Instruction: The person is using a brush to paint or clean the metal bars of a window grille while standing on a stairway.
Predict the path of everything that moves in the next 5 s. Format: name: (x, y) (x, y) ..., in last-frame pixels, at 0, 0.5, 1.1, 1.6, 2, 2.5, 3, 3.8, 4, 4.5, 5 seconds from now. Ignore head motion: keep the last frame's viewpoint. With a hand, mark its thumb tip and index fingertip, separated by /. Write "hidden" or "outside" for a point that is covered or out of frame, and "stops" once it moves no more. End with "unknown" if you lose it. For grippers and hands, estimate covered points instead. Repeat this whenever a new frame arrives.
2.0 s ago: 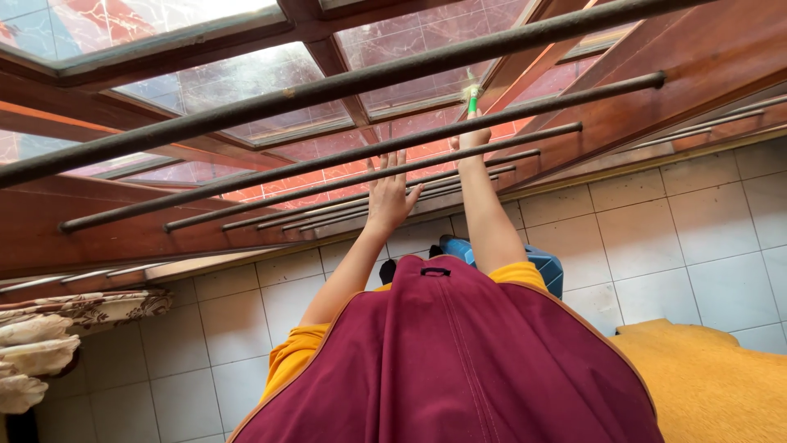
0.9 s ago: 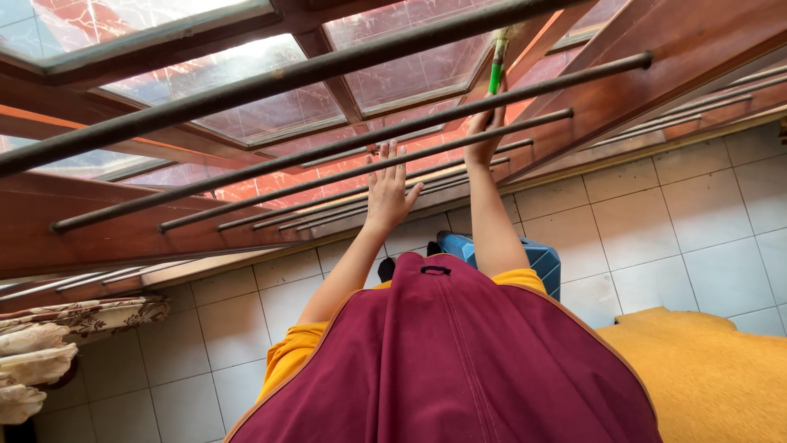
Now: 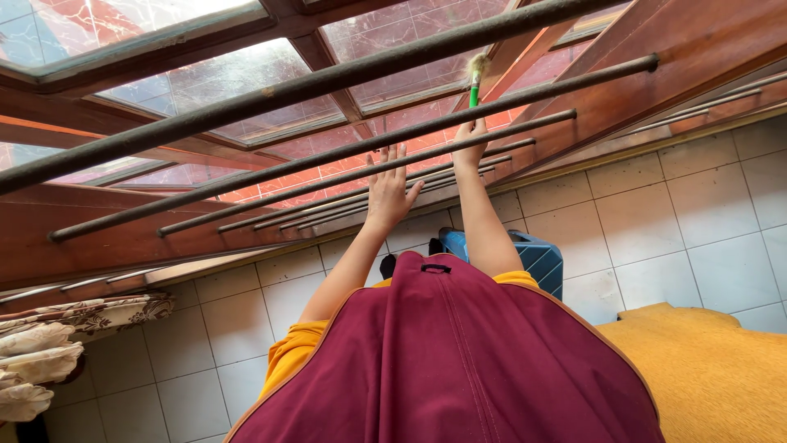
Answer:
green-handled paintbrush: (475, 89) (468, 102) (474, 86) (485, 69) (485, 72) (472, 88) (465, 93) (452, 104) (430, 107) (387, 119) (393, 112)
left hand: (423, 181)/(400, 144) (420, 182)/(398, 146) (418, 180)/(395, 144) (420, 181)/(397, 145) (420, 181)/(397, 146) (418, 181)/(396, 145) (415, 184)/(391, 148) (401, 185)/(374, 154) (395, 185)/(365, 155) (387, 185)/(354, 155) (384, 185)/(350, 155)
right hand: (472, 109)/(475, 102) (471, 91)/(465, 104) (474, 102)/(474, 89) (479, 95)/(489, 72) (478, 98)/(489, 76) (469, 113)/(481, 97) (467, 109)/(460, 114) (449, 113)/(450, 100) (432, 114)/(431, 102) (402, 129)/(397, 114) (399, 120)/(398, 105)

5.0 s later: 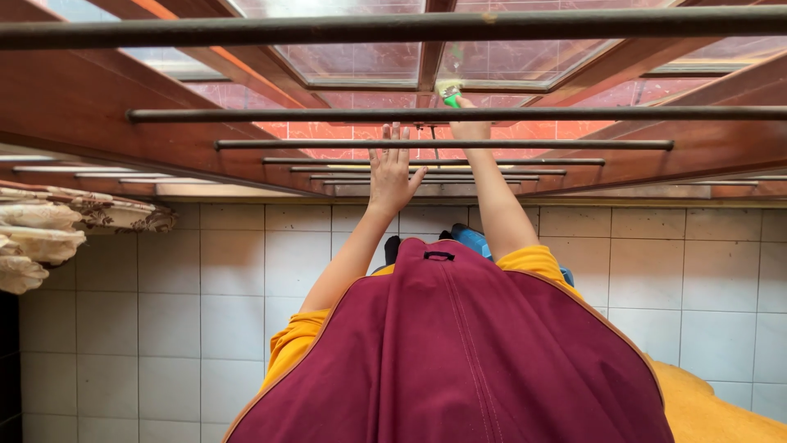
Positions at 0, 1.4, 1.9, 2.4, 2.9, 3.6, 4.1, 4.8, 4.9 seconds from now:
green-handled paintbrush: (451, 98) (505, 97) (479, 101) (478, 101) (490, 102) (509, 102) (439, 99) (465, 99) (464, 99)
right hand: (455, 108)/(459, 93) (504, 105)/(513, 96) (471, 111)/(482, 97) (481, 109)/(486, 98) (489, 113)/(491, 102) (508, 108)/(517, 102) (440, 110)/(444, 99) (467, 108)/(473, 96) (464, 108)/(470, 96)

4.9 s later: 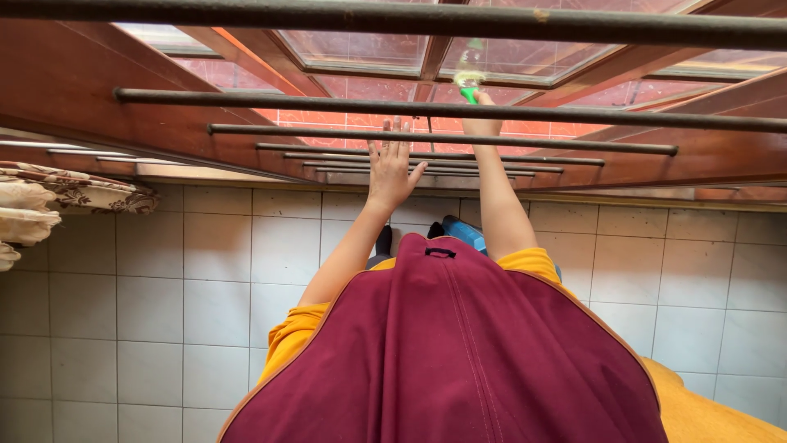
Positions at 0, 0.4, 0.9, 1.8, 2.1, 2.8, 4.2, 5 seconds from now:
green-handled paintbrush: (469, 91) (450, 97) (446, 91) (445, 97) (453, 88) (468, 88) (460, 101) (438, 104)
right hand: (469, 101)/(475, 89) (453, 108)/(461, 97) (449, 102)/(452, 88) (449, 107)/(452, 98) (463, 100)/(464, 85) (473, 100)/(478, 84) (460, 108)/(471, 100) (453, 111)/(456, 100)

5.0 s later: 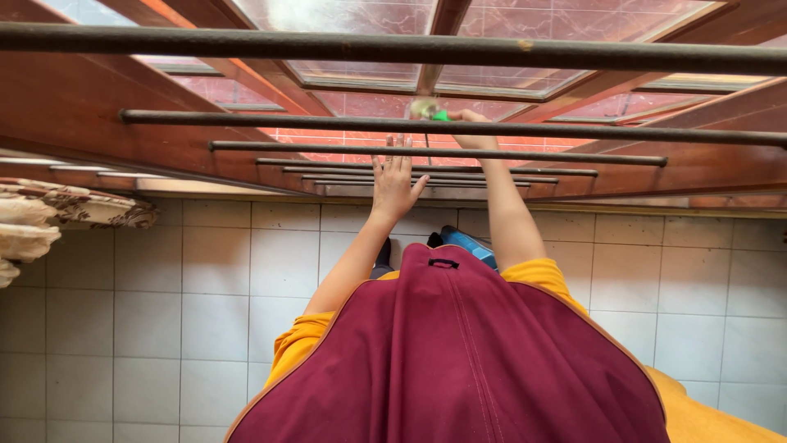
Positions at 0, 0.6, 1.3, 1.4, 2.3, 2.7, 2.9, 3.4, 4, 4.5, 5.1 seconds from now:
green-handled paintbrush: (438, 114) (503, 116) (501, 110) (482, 109) (438, 120) (432, 122) (425, 126) (427, 126) (429, 109) (385, 110) (418, 101)
left hand: (428, 176)/(406, 140) (449, 175)/(433, 137) (453, 170)/(432, 135) (454, 168)/(433, 132) (432, 165)/(405, 127) (404, 169)/(382, 129) (395, 172)/(376, 132) (380, 175)/(361, 134) (379, 169)/(353, 128) (375, 168)/(345, 128) (364, 169)/(332, 136)
right hand: (452, 122)/(455, 110) (503, 126)/(512, 117) (498, 118)/(505, 111) (479, 118)/(483, 109) (441, 132)/(446, 119) (430, 134)/(442, 130) (425, 140)/(435, 130) (427, 135)/(436, 132) (430, 118)/(437, 117) (393, 119)/(399, 114) (416, 111)/(424, 109)

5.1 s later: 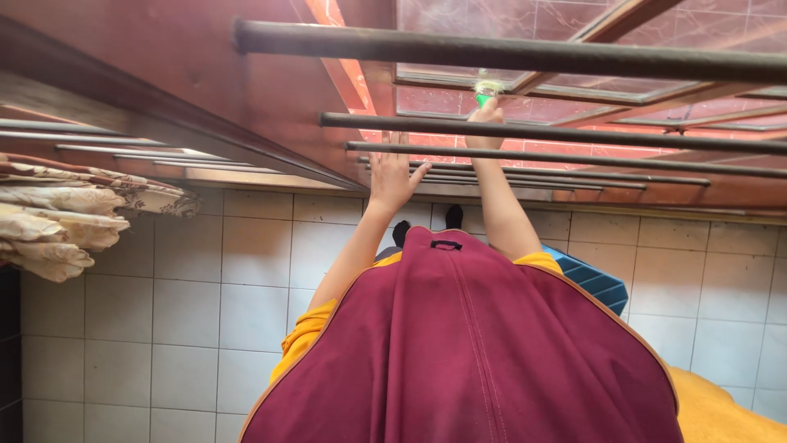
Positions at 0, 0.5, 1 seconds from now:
green-handled paintbrush: (484, 97) (413, 91) (422, 95)
right hand: (481, 107)/(489, 105) (414, 103)/(422, 97) (424, 110)/(431, 99)

